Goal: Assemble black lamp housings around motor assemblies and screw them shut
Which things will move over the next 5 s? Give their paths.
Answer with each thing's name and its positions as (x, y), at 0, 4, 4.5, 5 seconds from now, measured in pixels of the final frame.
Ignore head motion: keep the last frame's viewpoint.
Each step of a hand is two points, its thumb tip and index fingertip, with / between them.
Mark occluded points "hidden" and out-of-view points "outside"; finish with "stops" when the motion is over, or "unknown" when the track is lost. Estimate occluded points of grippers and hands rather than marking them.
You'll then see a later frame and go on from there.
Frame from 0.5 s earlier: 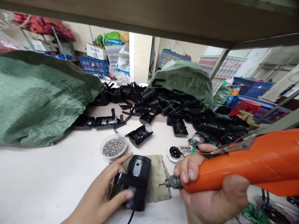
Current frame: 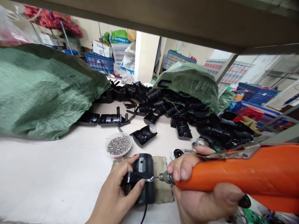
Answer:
orange electric screwdriver: (238, 173) (186, 117) stops
right hand: (248, 192)/(202, 151) (246, 149)/(244, 145) (291, 142)/(287, 136) (272, 163)/(271, 161)

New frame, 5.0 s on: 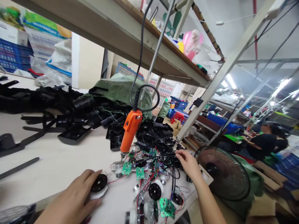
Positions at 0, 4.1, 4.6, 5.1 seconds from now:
motor assembly with disc and power cord: (99, 185) (56, 203) (18, 210) outside
right hand: (175, 153)/(175, 151) (153, 172)/(148, 169) (72, 206)/(46, 178) (38, 211)/outside

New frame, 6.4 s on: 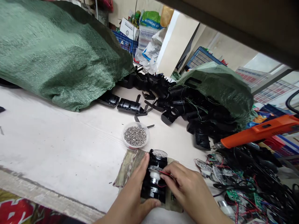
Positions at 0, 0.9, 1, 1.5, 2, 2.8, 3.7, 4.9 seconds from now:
motor assembly with disc and power cord: (156, 174) (155, 174) (156, 174) (156, 172) (155, 172) (191, 167) (156, 173) (155, 173)
right hand: (165, 175)/(163, 177) (166, 176)/(162, 178) (168, 176)/(162, 179) (167, 175)/(165, 181) (167, 174)/(165, 181) (202, 187)/(196, 181) (170, 179)/(169, 187) (165, 177)/(166, 185)

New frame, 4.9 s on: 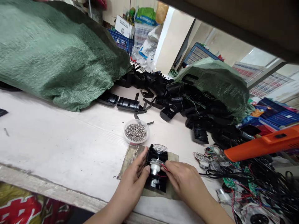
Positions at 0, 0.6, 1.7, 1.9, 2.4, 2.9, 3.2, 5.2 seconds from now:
motor assembly with disc and power cord: (156, 166) (157, 168) (154, 166) (156, 167) (156, 167) (159, 168) (161, 168) (160, 165)
left hand: (151, 164)/(148, 147) (159, 187)/(149, 150) (157, 183)/(148, 150) (158, 182)/(149, 150) (157, 179)/(148, 149) (157, 183)/(149, 150) (161, 188)/(152, 150) unknown
right hand: (166, 169)/(166, 176) (170, 168)/(171, 178) (167, 168)/(164, 171) (169, 171)/(166, 170) (179, 178)/(174, 170) (189, 179)/(184, 181) (177, 183)/(170, 187) (206, 167)/(201, 165)

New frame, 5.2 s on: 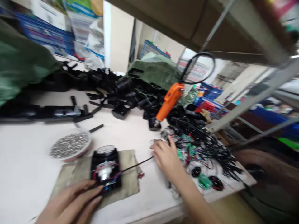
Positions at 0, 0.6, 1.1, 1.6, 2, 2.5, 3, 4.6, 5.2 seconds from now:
black housing half with clear lens: hidden (107, 169) (103, 169) (105, 162) (108, 166) (104, 164) (107, 164) (105, 164) (104, 167)
motor assembly with disc and power cord: (105, 170) (105, 169) (103, 170) (108, 164) (108, 167) (106, 167) (107, 166) (105, 167) (104, 169)
right hand: (153, 151)/(150, 151) (123, 175)/(123, 178) (124, 177)/(118, 173) (126, 165)/(122, 169) (127, 180)/(123, 181) (121, 181)/(117, 182) (120, 185)/(115, 175) (124, 165)/(122, 165) (119, 185)/(115, 181)

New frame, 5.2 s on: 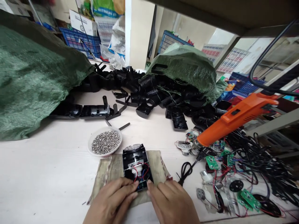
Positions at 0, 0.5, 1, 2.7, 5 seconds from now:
black housing half with clear lens: (137, 168) (138, 167) (138, 166) (136, 174) (136, 179)
black housing cover half: hidden hidden hidden (158, 124) (143, 171)

